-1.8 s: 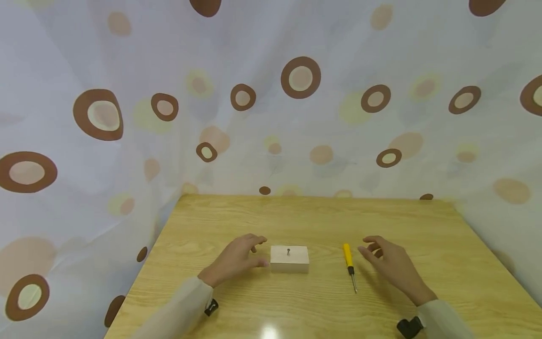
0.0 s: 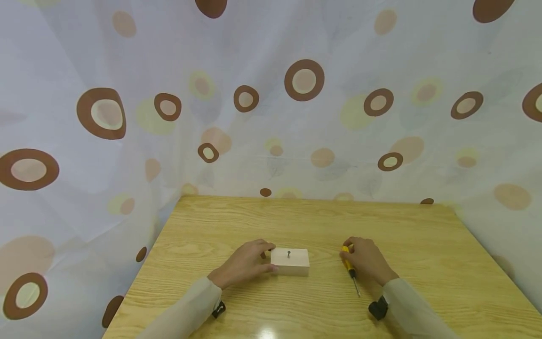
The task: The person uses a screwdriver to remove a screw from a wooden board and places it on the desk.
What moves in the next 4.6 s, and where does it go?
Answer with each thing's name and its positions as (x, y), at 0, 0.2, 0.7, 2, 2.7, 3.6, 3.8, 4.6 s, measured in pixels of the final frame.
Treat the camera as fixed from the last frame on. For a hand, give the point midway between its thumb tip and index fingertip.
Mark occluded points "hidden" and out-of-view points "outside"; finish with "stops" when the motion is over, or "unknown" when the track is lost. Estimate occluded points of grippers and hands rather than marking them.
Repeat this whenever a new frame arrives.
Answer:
yellow-handled screwdriver: (350, 266) (350, 266) (351, 265) (340, 246) (325, 236) (302, 228) (300, 227) (292, 233)
right hand: (345, 247) (345, 247) (346, 244) (338, 225) (327, 216) (308, 210) (305, 209) (296, 216)

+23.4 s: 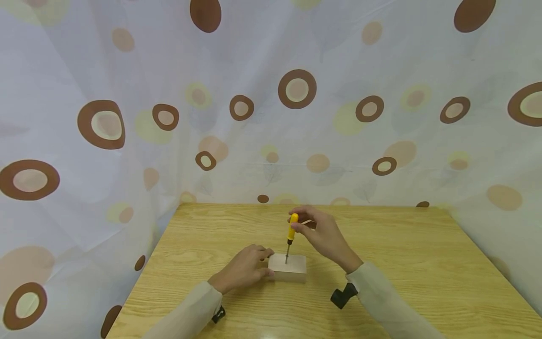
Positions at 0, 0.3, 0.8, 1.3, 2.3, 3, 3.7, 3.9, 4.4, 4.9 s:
yellow-handled screwdriver: (291, 234) (291, 236) (292, 235) (291, 235) (294, 231) (315, 234) (341, 246) (345, 248) (358, 257) (364, 264)
right hand: (296, 219) (293, 219) (296, 217) (295, 218) (299, 214) (321, 214) (343, 223) (346, 225) (357, 233) (361, 240)

